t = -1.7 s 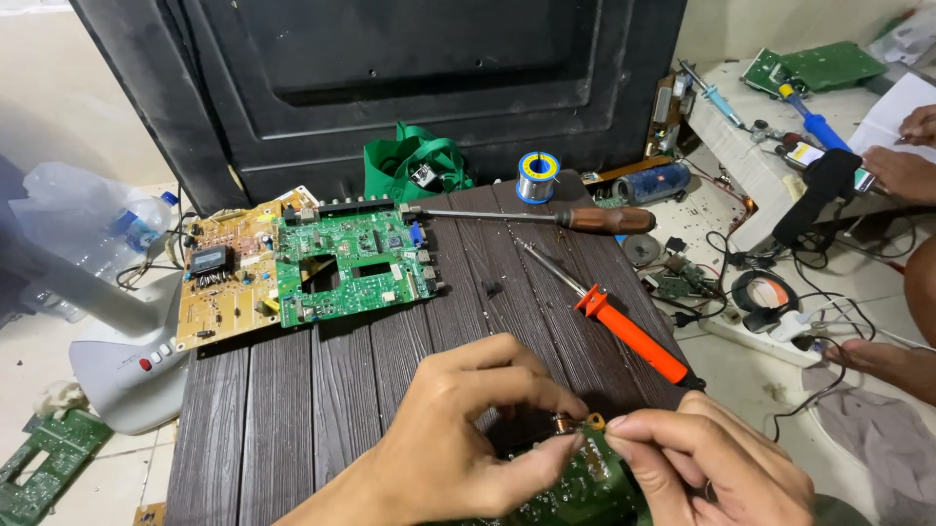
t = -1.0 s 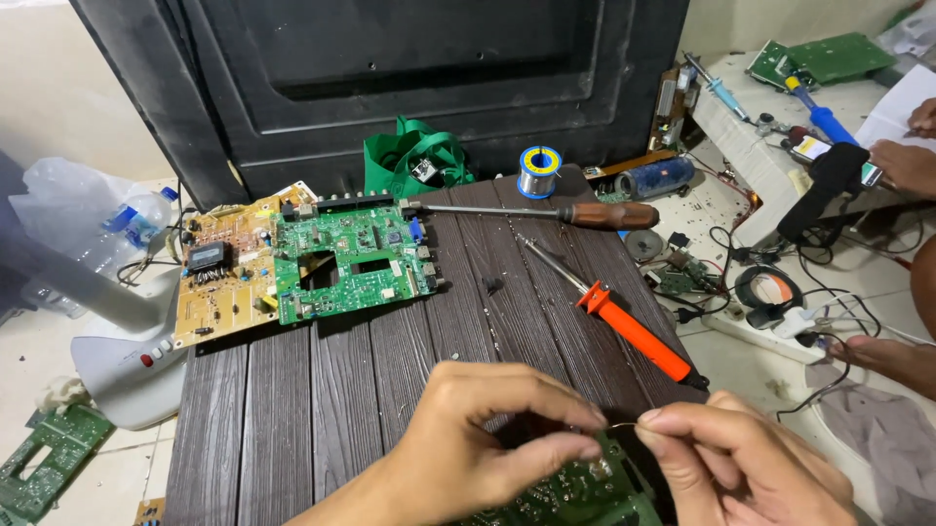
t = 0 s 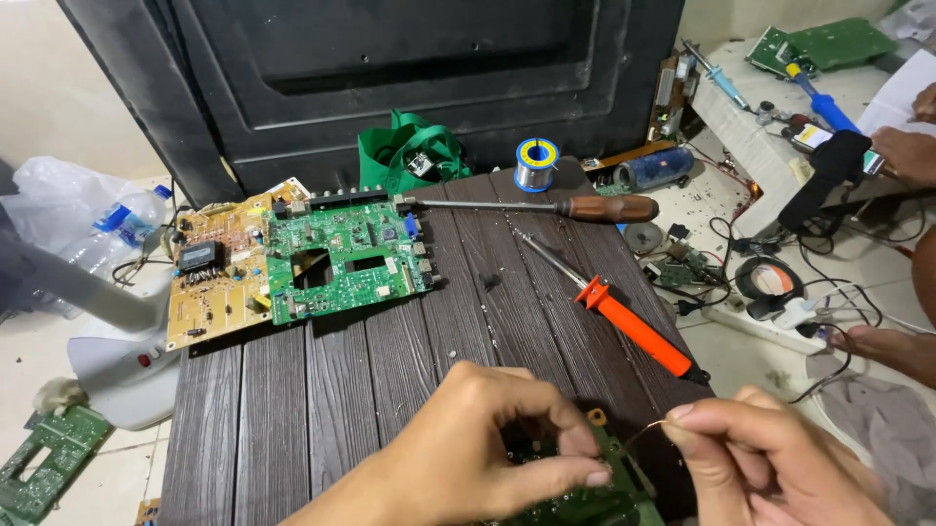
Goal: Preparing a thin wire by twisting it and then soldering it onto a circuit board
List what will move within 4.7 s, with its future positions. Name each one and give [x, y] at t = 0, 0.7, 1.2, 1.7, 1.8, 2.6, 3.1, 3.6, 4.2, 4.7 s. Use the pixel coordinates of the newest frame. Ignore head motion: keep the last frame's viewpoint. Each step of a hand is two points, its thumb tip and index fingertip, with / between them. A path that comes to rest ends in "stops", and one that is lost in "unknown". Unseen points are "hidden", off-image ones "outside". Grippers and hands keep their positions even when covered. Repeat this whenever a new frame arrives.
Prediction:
long thin copper wire: [648, 427] [633, 394] [584, 348] [529, 316] [519, 310] [455, 272] [462, 266] [463, 262] [465, 257] [492, 236]
small black inductor core: [600, 413] [559, 399] [511, 358] hidden hidden hidden [443, 273] [432, 270] [436, 274] hidden
left hand: [605, 475]/[591, 463] [562, 411]/[575, 392] [544, 374]/[533, 347] [458, 285]/[443, 268] [452, 279]/[447, 256] [450, 279]/[446, 269] [450, 275]/[460, 250] [450, 279]/[425, 267] [454, 283]/[416, 285] [443, 271]/[454, 247]
right hand: [684, 403]/[683, 409] [714, 380]/[714, 381] [624, 400]/[625, 340] [485, 271]/[452, 255] [476, 268]/[460, 265] [464, 285]/[458, 273] [475, 259]/[477, 255] [483, 256]/[487, 257] [499, 245]/[502, 242] [523, 223]/[524, 222]

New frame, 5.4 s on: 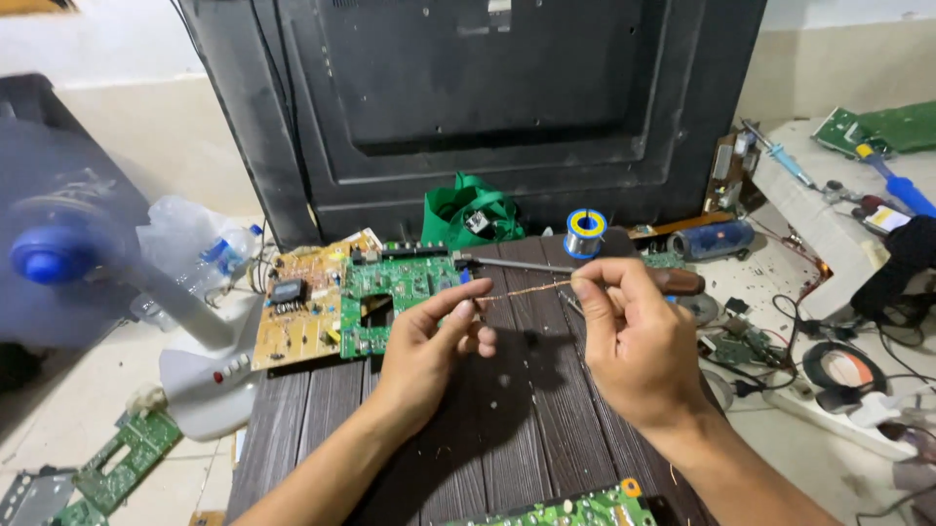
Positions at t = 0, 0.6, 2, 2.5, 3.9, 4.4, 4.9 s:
long thin copper wire: [526, 291] [542, 286] hidden [511, 326] [510, 331] [511, 324] [508, 320]
small black inductor core: hidden [477, 313] [506, 332] [499, 329] [501, 328] [496, 325] [493, 312]
left hand: [471, 306]/[487, 287] [473, 302]/[482, 292] [502, 334]/[526, 326] [497, 328]/[515, 307] [511, 345]/[502, 321] [487, 315]/[515, 343] [488, 315]/[498, 311]
right hand: [584, 280]/[581, 287] [594, 272]/[592, 278] [509, 355]/[524, 324] [522, 335]/[516, 329] [523, 339]/[521, 331] [529, 327]/[522, 322] [526, 331]/[523, 330]

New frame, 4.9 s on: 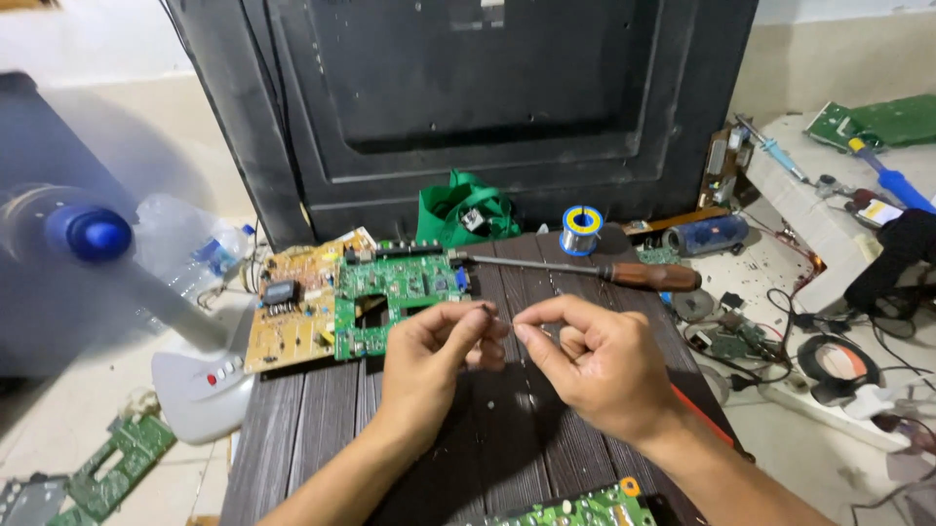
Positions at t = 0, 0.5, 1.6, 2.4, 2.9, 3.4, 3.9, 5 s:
long thin copper wire: [505, 321] [505, 319] [564, 433] [501, 314] [499, 341] [508, 330] [514, 322] [510, 312]
small black inductor core: [488, 313] hidden [491, 351] [491, 316] [493, 344] [494, 334] [494, 322] [475, 309]
left hand: [484, 316]/[494, 312] [480, 314]/[460, 370] [487, 321]/[474, 393] [485, 327]/[479, 315] [509, 359]/[502, 313] [500, 347]/[497, 314] [490, 332]/[481, 303] [464, 309]/[494, 300]
right hand: [522, 331]/[519, 331] [530, 319]/[528, 315] [503, 356]/[500, 349] [526, 325]/[507, 313] [512, 348]/[508, 341] [523, 333]/[527, 332] [529, 331]/[533, 336] [536, 322]/[541, 328]

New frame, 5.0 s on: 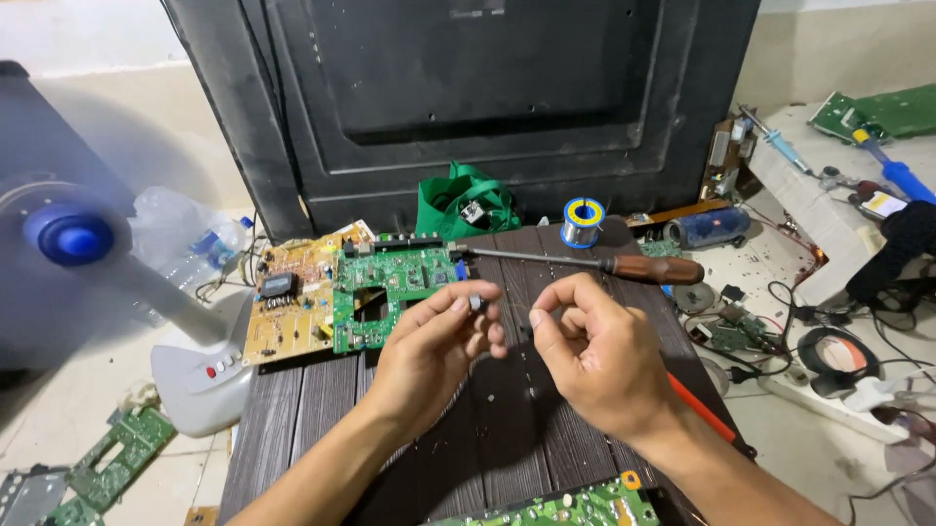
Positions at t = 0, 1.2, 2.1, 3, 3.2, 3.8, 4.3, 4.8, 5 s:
long thin copper wire: [512, 305] [536, 300] [536, 297] [521, 290] [517, 291] [545, 413] stops
small black inductor core: [475, 302] [503, 331] [494, 315] hidden hidden [503, 330] [511, 327] [514, 327] [506, 322]
left hand: [465, 302]/[495, 293] [502, 340]/[512, 319] [487, 318]/[495, 311] [475, 301]/[474, 302] [471, 296]/[477, 290] [506, 342]/[502, 318] [502, 335]/[508, 321] [499, 331]/[508, 319] [495, 328]/[507, 316]
right hand: [538, 315]/[543, 322] [562, 293]/[565, 300] [569, 293]/[570, 295] [564, 297]/[560, 291] [565, 291]/[562, 288] [529, 326]/[522, 320] [530, 330]/[527, 328] [532, 326]/[525, 329] [525, 332]/[519, 332]

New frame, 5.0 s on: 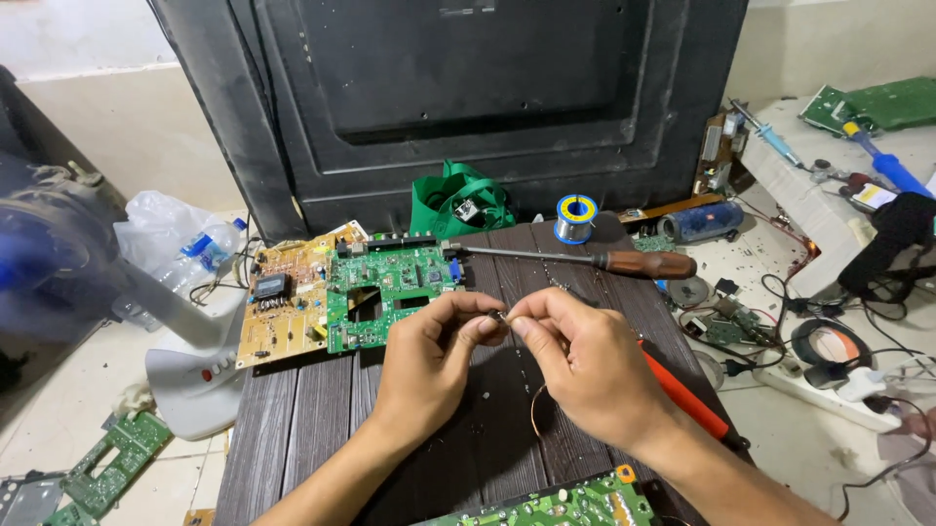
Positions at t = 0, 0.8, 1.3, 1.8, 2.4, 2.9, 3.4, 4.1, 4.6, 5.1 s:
long thin copper wire: [532, 408] [523, 435] stops
small black inductor core: [499, 316] [520, 329] [513, 344] [515, 347] [515, 349] [506, 346] [502, 346] [503, 347] [502, 347] [497, 340]
orange-handled soldering iron: [660, 376] [644, 368] [664, 395] [632, 411] [614, 400] [593, 388] [582, 379] [591, 378] [591, 371] [600, 368]
left hand: [488, 322]/[500, 310] [511, 356]/[512, 320] [494, 364]/[482, 351] [480, 366]/[478, 372] [484, 368]/[479, 378] [484, 367]/[472, 384] [476, 360]/[463, 386] [457, 372]/[455, 389] [442, 377]/[456, 388] [441, 375]/[456, 387]
right hand: [517, 325]/[512, 325] [639, 378]/[654, 348] [672, 409]/[671, 366] [648, 421]/[636, 389] [638, 414]/[626, 384] [613, 411]/[620, 382] [601, 400]/[621, 389] [618, 402]/[631, 388] [597, 380]/[629, 373] [608, 370]/[609, 371]

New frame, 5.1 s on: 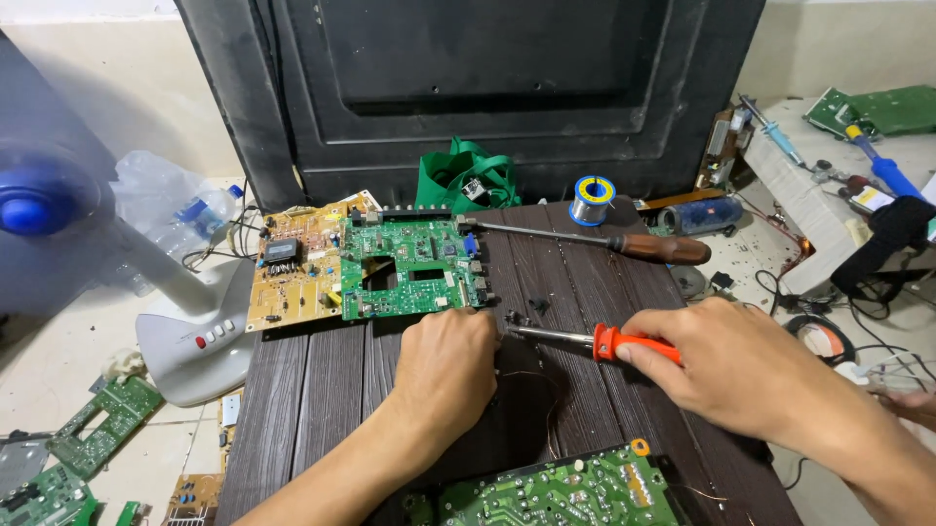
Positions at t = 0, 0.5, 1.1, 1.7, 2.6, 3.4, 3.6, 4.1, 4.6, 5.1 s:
orange-handled soldering iron: [623, 346] [692, 344] [657, 347] [659, 348] [608, 321] [591, 318] stops
short copper wire piece: hidden hidden [509, 285] [495, 294] [477, 306] [472, 308] hidden hidden hidden hidden
left hand: [455, 349]/[469, 361] [486, 332]/[480, 335] [491, 311]/[474, 294] [469, 335]/[465, 327] [443, 314]/[447, 324] [441, 316]/[438, 330] stops
right hand: [628, 350]/[626, 351] [697, 357]/[690, 353] [659, 367]/[665, 335] [643, 364]/[653, 336] [620, 336]/[613, 312] [608, 333]/[601, 309] [606, 331]/[599, 307] [604, 326]/[598, 306] [602, 326]/[594, 310] [601, 327]/[591, 309]

